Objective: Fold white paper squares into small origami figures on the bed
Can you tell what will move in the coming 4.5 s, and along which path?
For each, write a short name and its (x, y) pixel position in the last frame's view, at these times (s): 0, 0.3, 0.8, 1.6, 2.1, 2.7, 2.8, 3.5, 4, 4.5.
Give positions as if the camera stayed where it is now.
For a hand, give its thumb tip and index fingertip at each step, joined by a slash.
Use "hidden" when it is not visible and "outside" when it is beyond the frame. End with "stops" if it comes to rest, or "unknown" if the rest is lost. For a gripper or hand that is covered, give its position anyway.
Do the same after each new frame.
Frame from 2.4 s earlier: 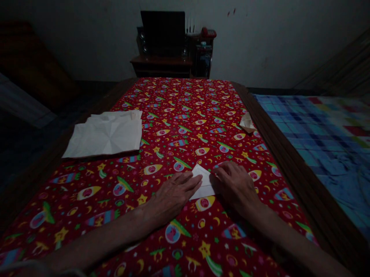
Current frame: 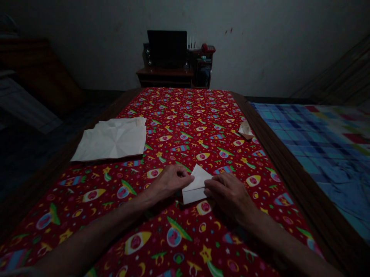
small folded white origami paper: (197, 185) (197, 180) (217, 171) (195, 183) (198, 181) (195, 177) (195, 177) (194, 177) (195, 175) (197, 174)
left hand: (194, 178)/(185, 184) (196, 172)/(187, 179) (193, 167)/(195, 161) (190, 172)/(186, 171) (199, 203)/(196, 188) (186, 187)/(181, 191) (185, 186)/(181, 191) (185, 186)/(188, 176) (180, 196)/(202, 182) (179, 196)/(201, 183)
right hand: (210, 188)/(208, 187) (202, 193)/(198, 182) (226, 164)/(223, 166) (214, 187)/(210, 179) (211, 189)/(206, 183) (209, 175)/(210, 178) (208, 174)/(210, 176) (205, 172)/(211, 174) (205, 171)/(211, 174) (203, 207)/(198, 182)

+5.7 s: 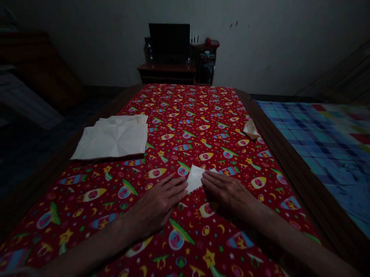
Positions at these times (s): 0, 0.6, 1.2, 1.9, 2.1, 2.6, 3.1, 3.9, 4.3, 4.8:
small folded white origami paper: (195, 178) (194, 178) (193, 164) (196, 156) (197, 157) (199, 169) stops
left hand: (172, 202)/(190, 193) (184, 195)/(191, 180) (193, 181)/(184, 156) (192, 164)/(193, 170) (193, 167)/(196, 169) (193, 164)/(198, 157) (185, 169)/(197, 161) (194, 178)/(201, 176) (194, 176)/(196, 174) (195, 176)/(196, 177)
right hand: (213, 192)/(200, 181) (211, 188)/(202, 183) (208, 174)/(204, 173) (203, 168)/(201, 168) (204, 165)/(203, 161) (206, 168)/(204, 166) (210, 172)/(206, 166) (209, 187)/(201, 182) (208, 187)/(201, 184) (205, 188)/(199, 184)

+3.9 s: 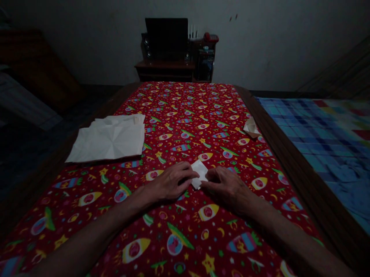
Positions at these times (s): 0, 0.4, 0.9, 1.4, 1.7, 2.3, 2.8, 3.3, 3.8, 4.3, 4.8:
left hand: (193, 180)/(200, 178) (194, 177)/(195, 176) (194, 178)/(195, 179) (193, 180)/(197, 178) (190, 176)/(194, 176) (191, 169)/(188, 173) (190, 168)/(186, 171) (194, 178)/(201, 173) (182, 183)/(199, 174) (175, 183)/(187, 172) (189, 169)/(186, 171)
right hand: (208, 189)/(201, 184) (208, 189)/(200, 185) (205, 190)/(198, 186) (205, 187)/(199, 181) (206, 179)/(203, 178) (209, 174)/(210, 178) (209, 173)/(213, 177) (209, 172)/(214, 175) (216, 190)/(201, 177) (223, 192)/(208, 178) (220, 190)/(207, 179)

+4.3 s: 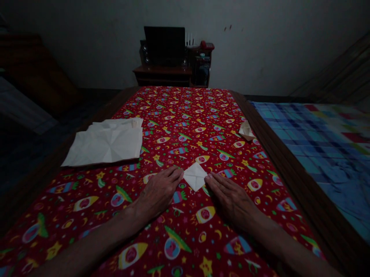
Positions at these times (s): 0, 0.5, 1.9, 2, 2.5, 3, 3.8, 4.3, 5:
small folded white origami paper: (195, 176) (196, 176) (192, 167) (191, 169) (189, 177) (188, 179) (188, 178) (188, 177) (186, 171)
left hand: (172, 186)/(185, 175) (186, 171)/(183, 173) (190, 167)/(189, 155) (191, 169)/(191, 158) (185, 170)/(188, 158) (185, 180)/(189, 176) (182, 177)/(186, 176) (181, 187)/(183, 184) (180, 178)/(179, 181)
right hand: (220, 194)/(205, 181) (216, 192)/(204, 182) (204, 167)/(205, 171) (202, 170)/(202, 174) (201, 177)/(200, 178) (198, 182)/(193, 180) (200, 184)/(196, 184) (202, 182)/(194, 178) (196, 172)/(196, 176)

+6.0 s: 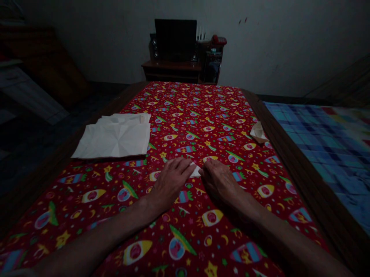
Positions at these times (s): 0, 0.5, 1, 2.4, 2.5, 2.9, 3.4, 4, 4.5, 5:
small folded white origami paper: (194, 171) (193, 169) (196, 171) (190, 171) (191, 172) (193, 169) (195, 163) stops
left hand: (187, 177)/(195, 169) (193, 192)/(199, 174) (186, 194)/(195, 179) (182, 179)/(182, 176) (184, 179)/(184, 175) (192, 175)/(191, 166) (199, 169)/(196, 158) (198, 168)/(196, 164) (197, 168)/(199, 157) (198, 166)/(198, 164)
right hand: (203, 172)/(204, 174) (204, 189)/(192, 175) (219, 196)/(203, 179) (199, 182)/(197, 182) (199, 181)/(198, 182) (201, 176)/(197, 177) (202, 172)/(196, 169) stops

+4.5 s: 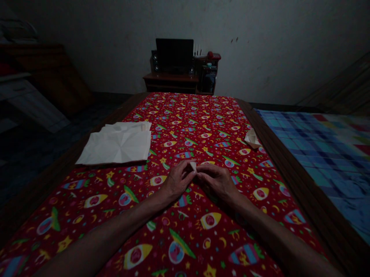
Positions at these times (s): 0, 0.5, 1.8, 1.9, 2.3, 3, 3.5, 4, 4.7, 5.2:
small folded white origami paper: (193, 168) (193, 167) (196, 169) (197, 170) (194, 175) (194, 177) (193, 179) (194, 181) (198, 182) (198, 183)
left hand: (196, 172)/(197, 162) (196, 170)/(196, 169) (187, 170)/(193, 168) (188, 171)/(194, 170) (188, 172)/(193, 170) (186, 175)/(197, 172) (189, 181)/(196, 179) (193, 170)/(196, 179) (196, 173)/(198, 178) (198, 177)/(199, 190)
right hand: (199, 174)/(195, 170) (199, 174)/(194, 171) (203, 172)/(201, 168) (203, 173)/(199, 166) (201, 177)/(200, 179) (203, 175)/(200, 176) (198, 183)/(196, 175) (204, 182)/(195, 173) (205, 181)/(198, 176) (206, 182)/(197, 179)

